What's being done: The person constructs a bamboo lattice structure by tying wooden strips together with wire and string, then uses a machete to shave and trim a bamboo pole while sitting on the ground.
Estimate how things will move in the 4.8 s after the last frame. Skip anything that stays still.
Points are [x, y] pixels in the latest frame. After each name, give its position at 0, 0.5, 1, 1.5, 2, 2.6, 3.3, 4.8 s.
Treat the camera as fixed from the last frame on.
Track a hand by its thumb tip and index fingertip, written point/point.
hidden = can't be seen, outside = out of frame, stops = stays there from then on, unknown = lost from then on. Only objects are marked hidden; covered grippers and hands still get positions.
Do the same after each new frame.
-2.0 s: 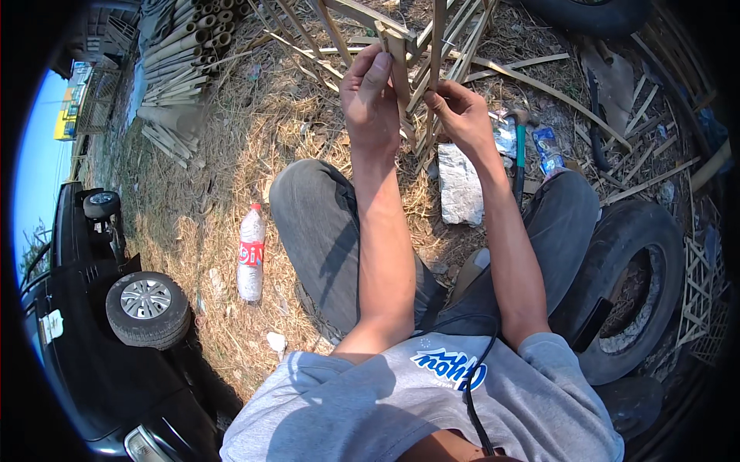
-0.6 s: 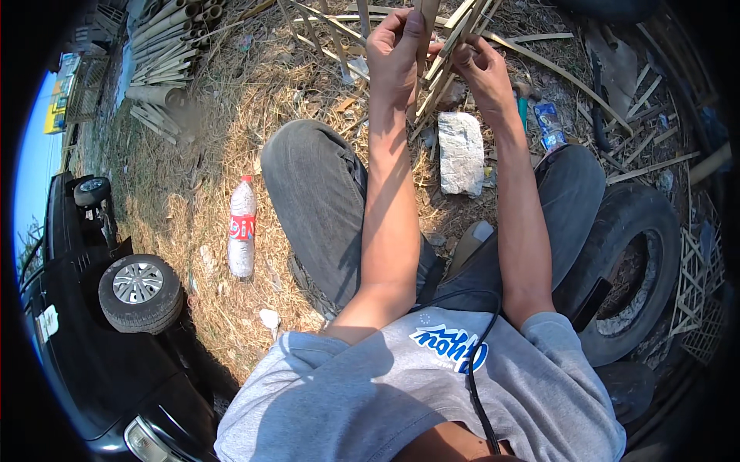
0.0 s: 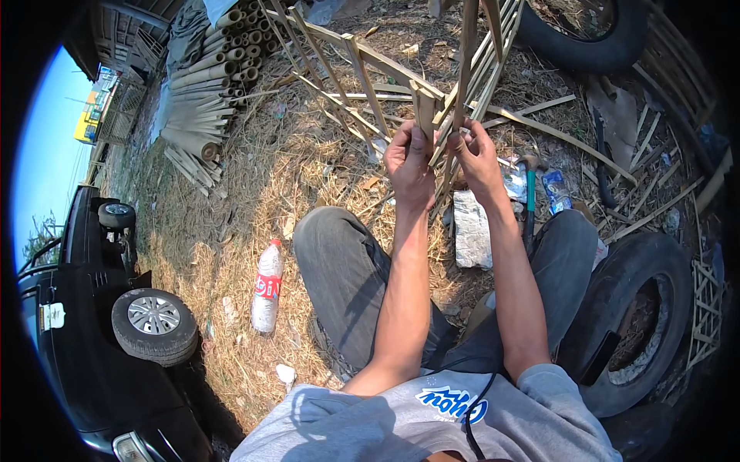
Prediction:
bamboo lattice panel with wide edge slat: [361, 75] [358, 88] [361, 89] [367, 88] [394, 101] [406, 104] [396, 72] [329, 169]
bamboo lattice panel with thin slats: [476, 69] [474, 81] [476, 79] [477, 80] [493, 108] [506, 104] [419, 96] [400, 136]
left hand: [414, 129]/[428, 123] [404, 136]/[423, 135] [417, 134]/[432, 120] [403, 129]/[431, 110] [381, 119]/[410, 102] [458, 102]/[463, 96] [425, 85]/[427, 96] [430, 175]/[393, 143]
right hand: [449, 137]/[452, 122] [447, 132]/[450, 123] [451, 130]/[454, 118] [458, 132]/[464, 114] [536, 105]/[520, 100] [510, 114]/[511, 98] [435, 48]/[420, 67] [469, 137]/[475, 133]

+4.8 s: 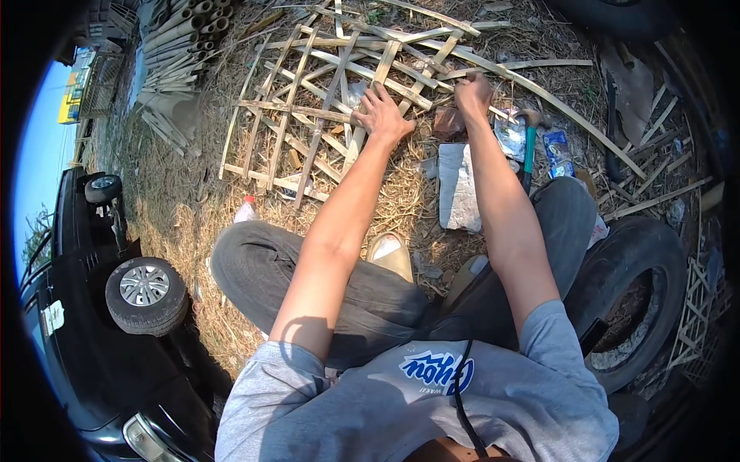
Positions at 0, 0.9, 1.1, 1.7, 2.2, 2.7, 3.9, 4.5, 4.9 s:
bamboo lattice panel with wide edge slat: [303, 113] [315, 102] [314, 95] [328, 89] stops
bamboo lattice panel with thin slats: [387, 75] [394, 59] stops
short bamboo strip: [534, 64] [519, 47] [496, 29] [597, 63] [504, 140] [516, 148] [538, 177] [522, 175] [519, 176]
left hand: [418, 120]/[376, 83] [406, 107]/[386, 75] [410, 101]/[390, 67] [514, 78]/[504, 43] [476, 126]/[473, 156] [450, 156]/[446, 173] [464, 170]/[438, 168] [452, 169]/[426, 169] [449, 171]/[426, 174]
right hand: [467, 81]/[474, 77] [499, 69]/[492, 57] [479, 64]/[467, 55] [684, 99]/[679, 91] [584, 100]/[577, 101] [451, 191]/[484, 173] [603, 176]/[616, 190] [607, 175]/[609, 179] [606, 168]/[603, 175]

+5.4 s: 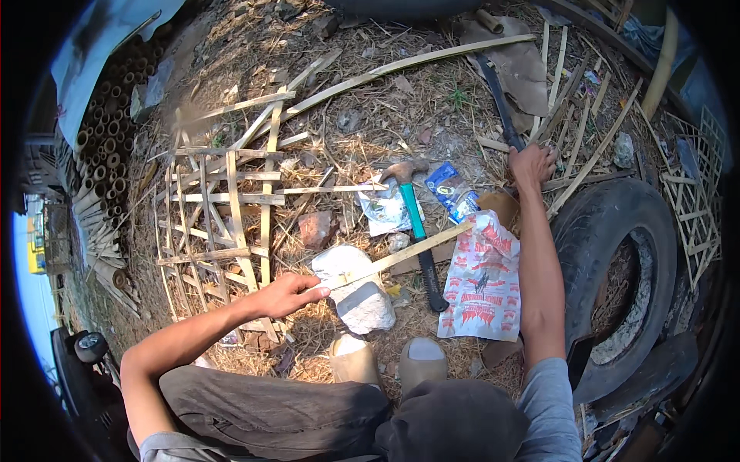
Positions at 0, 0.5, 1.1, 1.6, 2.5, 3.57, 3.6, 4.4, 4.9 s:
short bamboo strip: [387, 262] [339, 279] [266, 305] [258, 333] stops
long bamboo strip: [387, 68] [387, 68] [413, 80] [306, 151] [335, 283] [314, 241] [311, 235] [319, 250] [325, 250]
left hand: [327, 291]/[311, 301] [306, 309]/[300, 322] [245, 346]/[246, 345] [292, 319]/[254, 290] [271, 299]/[270, 315] [214, 267]/[227, 283] [213, 262]/[224, 279] [248, 264]/[219, 301] [251, 264]/[235, 299]
right hand: [512, 150]/[529, 151] [412, 104]/[414, 90] [436, 78]/[423, 68] [302, 177]/[342, 156] [395, 220]/[413, 229] [466, 173]/[505, 200] [473, 165]/[513, 197] [472, 217]/[498, 236] [476, 213]/[493, 237]

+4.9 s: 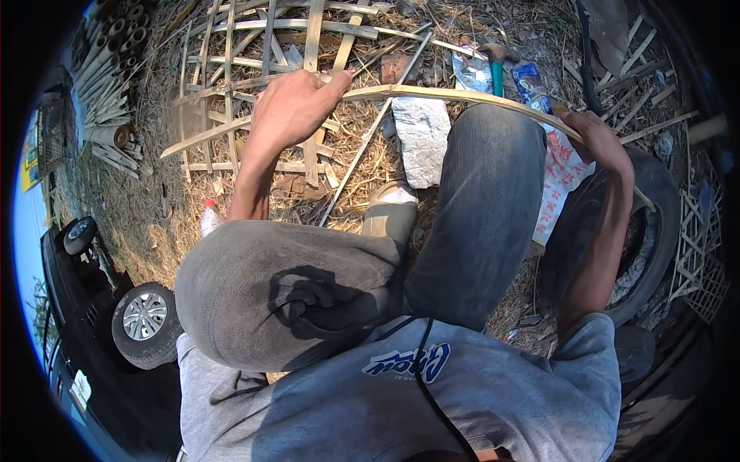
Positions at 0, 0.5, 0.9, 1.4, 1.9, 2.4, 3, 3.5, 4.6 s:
long bamboo strip: [410, 91] [417, 94] outside outside outside outside outside [592, 17] [414, 19]
left hand: [348, 76]/[305, 118] [346, 83]/[311, 121] outside/[299, 10] outside outside outside outside outside [378, 14]/outside
right hand: [567, 109]/[573, 135] [558, 65]/[571, 100] [528, 6]/outside [508, 16]/[507, 11] [465, 22]/[477, 18] outside [522, 45]/[515, 39] [583, 43]/[579, 41] [444, 45]/[450, 50]

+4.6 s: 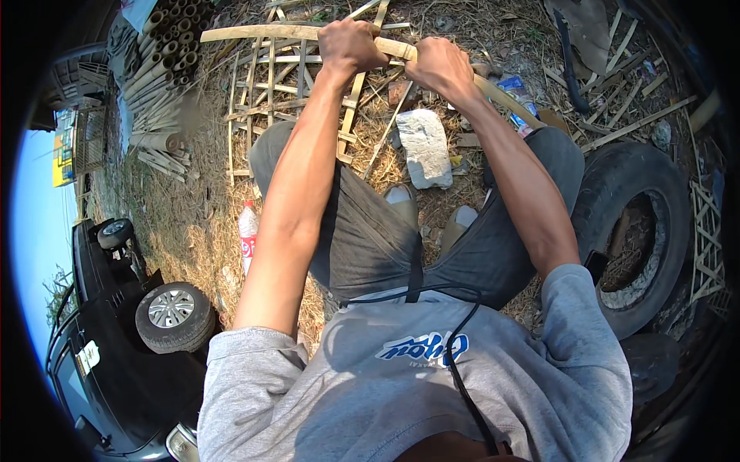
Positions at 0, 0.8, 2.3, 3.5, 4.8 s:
long bamboo strip: [399, 50] [397, 48] [393, 79] [419, 80] [388, 82]
left hand: [374, 49]/[374, 37] [372, 49]/[370, 38] [364, 60]/[353, 72] [390, 54]/[381, 62] [198, 39]/[227, 62]
right hand: [421, 66]/[428, 69] [416, 65]/[423, 68] [416, 97]/[428, 100] [437, 94]/[449, 95] [447, 57]/[440, 85]

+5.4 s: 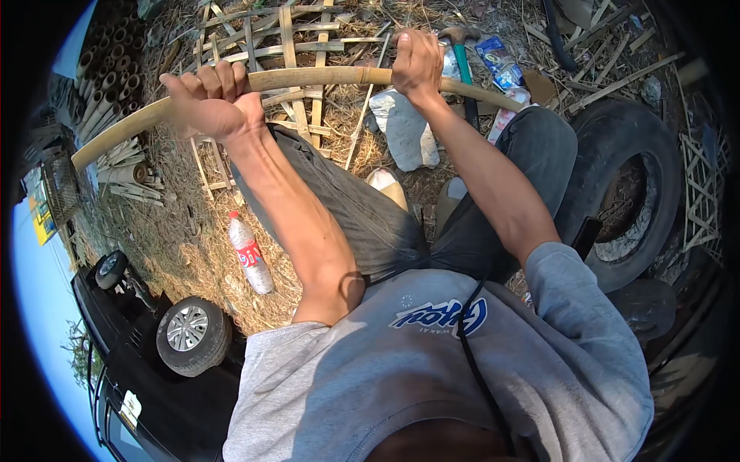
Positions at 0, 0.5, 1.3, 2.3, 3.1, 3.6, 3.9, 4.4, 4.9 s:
long bamboo strip: [347, 75] [356, 75] [367, 65] [379, 72] [338, 75] [332, 55] [351, 43] [331, 46] [352, 81]
left hand: [152, 88]/[194, 109] [148, 89]/[191, 115] [239, 35]/[270, 85] [267, 61]/[291, 107] [125, 143]/[150, 158] [157, 85]/[169, 89] [204, 35]/[147, 68] [125, 85]/[173, 62] [182, 87]/[215, 106]
right hand: [405, 36]/[394, 44] [401, 38]/[393, 45] [384, 33]/[380, 23] [405, 40]/[405, 32] [404, 36]/[410, 56] [378, 70]/[406, 59] [388, 48]/[430, 60] [404, 23]/[426, 50] [425, 36]/[418, 39]

